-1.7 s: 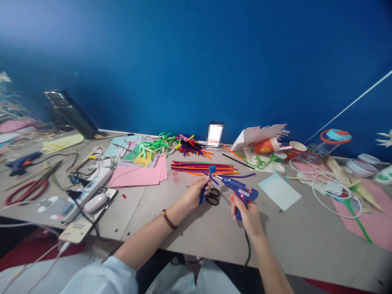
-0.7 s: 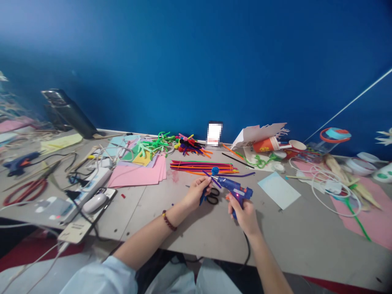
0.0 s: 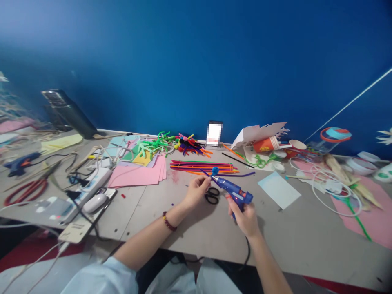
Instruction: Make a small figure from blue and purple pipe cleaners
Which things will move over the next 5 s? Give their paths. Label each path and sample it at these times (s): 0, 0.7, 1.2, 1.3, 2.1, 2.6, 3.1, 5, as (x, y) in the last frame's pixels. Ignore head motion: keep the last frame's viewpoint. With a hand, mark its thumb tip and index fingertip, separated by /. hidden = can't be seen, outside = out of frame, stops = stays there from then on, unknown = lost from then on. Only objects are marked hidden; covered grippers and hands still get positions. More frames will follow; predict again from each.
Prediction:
blue hot glue gun: (234, 194) (233, 193) (233, 193) (233, 193) (233, 193) (233, 193) (237, 192) (294, 190)
right hand: (229, 199)/(229, 208) (227, 200)/(229, 211) (228, 200)/(227, 206) (228, 200)/(227, 205) (228, 200)/(229, 208) (228, 200)/(231, 210) (230, 199)/(230, 209) (298, 186)/(285, 198)

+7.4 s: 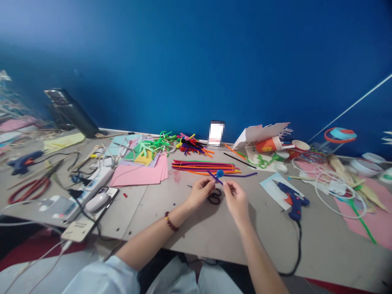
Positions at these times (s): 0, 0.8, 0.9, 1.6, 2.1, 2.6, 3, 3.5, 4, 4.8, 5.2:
blue and purple pipe cleaner figure: (216, 180) (215, 180) (214, 179) (210, 178) (213, 178) (214, 178) (213, 178) (212, 179) (212, 178) (208, 176) (211, 178)
left hand: (217, 180)/(216, 185) (217, 180)/(215, 186) (214, 178)/(213, 184) (212, 176)/(211, 182) (214, 178)/(213, 183) (211, 176)/(211, 184) (212, 176)/(211, 185) (211, 176)/(211, 184) (209, 174)/(212, 183) (211, 175)/(209, 178) (215, 178)/(213, 181)
right hand: (225, 183)/(223, 185) (224, 184)/(228, 176) (228, 184)/(233, 174) (223, 178)/(222, 174) (219, 178)/(218, 179) (218, 179)/(217, 181) (217, 180)/(217, 183) (217, 181)/(217, 183) (216, 181)/(216, 183) (224, 175)/(222, 173) (219, 177)/(219, 178)

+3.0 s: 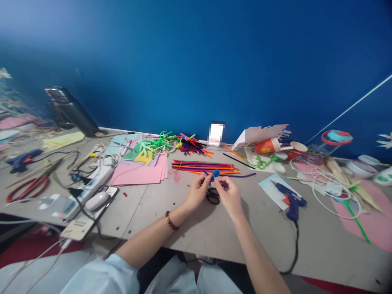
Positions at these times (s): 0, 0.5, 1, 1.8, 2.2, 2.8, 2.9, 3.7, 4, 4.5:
left hand: (211, 176)/(210, 185) (210, 176)/(211, 184) (208, 174)/(211, 183) (210, 175)/(209, 178) (214, 178)/(213, 181) (215, 179)/(214, 183) (214, 179)/(213, 182) (214, 179)/(213, 182) (214, 179)/(213, 181) (207, 178)/(213, 177)
right hand: (216, 181)/(216, 183) (216, 181)/(216, 183) (216, 181)/(216, 184) (224, 176)/(222, 173) (219, 177)/(218, 178) (220, 177)/(218, 178) (225, 175)/(221, 174) (219, 177)/(219, 178) (220, 177)/(220, 176) (230, 177)/(226, 173)

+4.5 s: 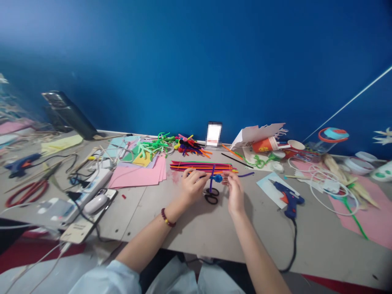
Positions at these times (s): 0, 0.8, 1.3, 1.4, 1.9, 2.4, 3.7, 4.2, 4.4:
blue and purple pipe cleaner figure: (211, 177) (215, 178) (219, 186) (224, 190) (226, 199) (227, 199) (227, 187) (218, 181) (219, 182)
left hand: (205, 178)/(211, 177) (213, 181)/(214, 178) (213, 190)/(217, 183) (216, 194)/(220, 190) (221, 201)/(221, 202) (221, 201)/(222, 202) (220, 189)/(219, 194) (215, 185)/(215, 188) (216, 185)/(217, 189)
right hand: (227, 177)/(224, 173) (223, 176)/(225, 172) (230, 184)/(228, 183) (234, 189)/(233, 187) (233, 200)/(229, 199) (236, 204)/(228, 202) (239, 188)/(237, 177) (231, 178)/(227, 176) (229, 180)/(227, 182)

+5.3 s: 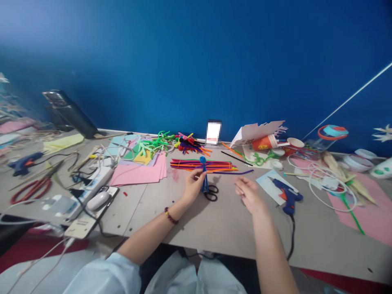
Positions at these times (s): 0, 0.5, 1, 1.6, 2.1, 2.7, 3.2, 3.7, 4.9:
blue and purple pipe cleaner figure: (205, 172) (200, 169) (208, 172) (198, 169) (174, 163) (199, 168) (211, 178) (209, 176) (189, 166)
left hand: (207, 172)/(206, 172) (203, 169)/(202, 169) (209, 173)/(209, 174) (200, 167)/(198, 168) (179, 160)/(179, 164) (205, 172)/(202, 171) (209, 185)/(214, 178) (209, 181)/(214, 174) (192, 164)/(194, 166)
right hand: (235, 180)/(234, 180) (263, 183)/(261, 184) (224, 180)/(221, 177) (224, 178)/(225, 178) (245, 177)/(246, 176) (216, 183)/(215, 178) (210, 184)/(210, 184) (219, 180)/(217, 181) (254, 174)/(253, 178)

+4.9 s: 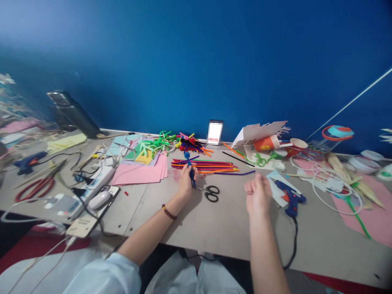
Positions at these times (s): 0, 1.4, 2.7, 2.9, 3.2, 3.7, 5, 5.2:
blue and purple pipe cleaner figure: (190, 167) (185, 166) (208, 178) (208, 178) (210, 179) (212, 180) (202, 174) (205, 177)
left hand: (192, 165)/(194, 167) (188, 163)/(188, 164) (216, 184)/(214, 183) (217, 183)/(214, 184) (218, 185)/(217, 185) (218, 187)/(217, 188) (211, 176)/(211, 177) (215, 181)/(213, 183)
right hand: (256, 175)/(255, 179) (272, 180)/(266, 180) (220, 182)/(221, 183) (220, 182)/(221, 183) (218, 184)/(220, 185) (220, 185)/(218, 182) (252, 172)/(238, 171) (238, 173)/(226, 174)

